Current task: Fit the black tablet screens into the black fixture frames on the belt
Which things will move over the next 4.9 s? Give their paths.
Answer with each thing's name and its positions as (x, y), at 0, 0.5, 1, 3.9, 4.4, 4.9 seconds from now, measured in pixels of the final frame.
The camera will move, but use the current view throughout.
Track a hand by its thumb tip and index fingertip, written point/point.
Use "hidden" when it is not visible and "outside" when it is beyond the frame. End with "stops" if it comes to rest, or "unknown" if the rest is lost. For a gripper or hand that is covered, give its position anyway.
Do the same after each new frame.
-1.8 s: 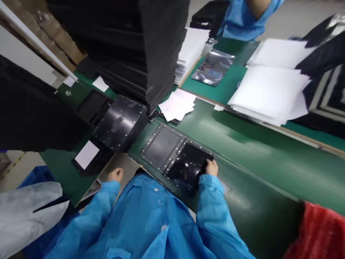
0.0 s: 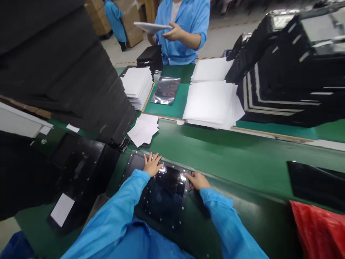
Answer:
black hinged fixture frame with smudged lid: (80, 169) (80, 169) (80, 169) (171, 195) (169, 190) (168, 195)
glossy black tablet screen: (166, 194) (171, 189) (166, 190) hidden hidden hidden
right hand: (183, 176)/(189, 184) (179, 178)/(170, 171) (170, 185)/(169, 176) unknown

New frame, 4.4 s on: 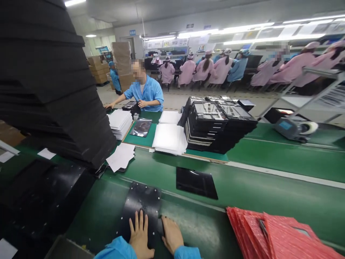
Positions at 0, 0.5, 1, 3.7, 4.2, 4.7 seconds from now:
black hinged fixture frame with smudged lid: (140, 216) (139, 219) (121, 210) (123, 209) stops
glossy black tablet screen: (196, 183) (196, 183) (196, 183) hidden hidden (140, 207)
left hand: (153, 252)/(145, 215) (125, 243)/(128, 208) (97, 208)/(98, 194) (112, 246)/(116, 218) (122, 234)/(125, 215) (128, 208)/(127, 194)
right hand: (165, 235)/(158, 216) (154, 249)/(149, 225) (133, 208)/(139, 208) unknown

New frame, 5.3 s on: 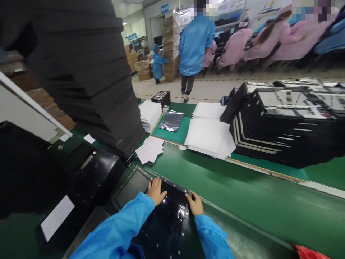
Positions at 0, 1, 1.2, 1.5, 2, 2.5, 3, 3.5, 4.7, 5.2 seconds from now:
black hinged fixture frame with smudged lid: (151, 209) (147, 200) (151, 204) (147, 206) (165, 219) (166, 223) (163, 214) (159, 206) hidden hidden
black hinged fixture frame: (97, 175) (97, 175) (97, 175) (97, 175) (97, 175) (97, 175) (98, 176) (118, 193) hidden hidden
glossy black tablet screen: (164, 218) (168, 210) (168, 214) (168, 214) hidden hidden hidden hidden hidden hidden
left hand: (163, 195)/(162, 186) (132, 197)/(135, 188) (132, 203)/(132, 188) (129, 198)/(135, 191) (149, 245)/(153, 226) (139, 241)/(142, 228) (110, 180)/(112, 174) (102, 184)/(108, 182) unknown
right hand: (186, 193)/(187, 192) (166, 228)/(167, 218) outside/(160, 247) (153, 238)/(157, 228) (178, 224)/(176, 226) (185, 192)/(186, 191) (174, 190)/(179, 187) (129, 186)/(134, 180) (192, 236)/(192, 224) (189, 242)/(192, 222)

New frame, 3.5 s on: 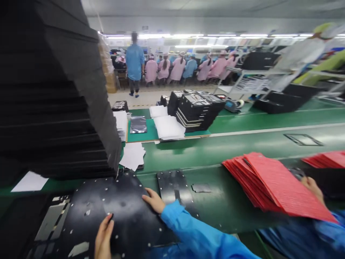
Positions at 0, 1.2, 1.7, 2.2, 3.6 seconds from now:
black hinged fixture frame: (129, 216) hidden hidden (172, 204) (140, 201)
right hand: (142, 196)/(140, 189) (196, 198)/(192, 191) (198, 203)/(192, 189) (185, 188)/(182, 188) (137, 201)/(139, 200)

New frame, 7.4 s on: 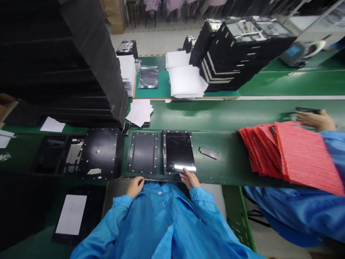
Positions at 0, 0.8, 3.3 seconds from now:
black hinged fixture frame: (161, 153) (159, 154) (172, 157)
left hand: (142, 181)/(145, 180) (166, 170)/(159, 158) (162, 167)/(164, 163)
right hand: (180, 166)/(183, 171) (189, 171)/(188, 165) (176, 164)/(175, 167)

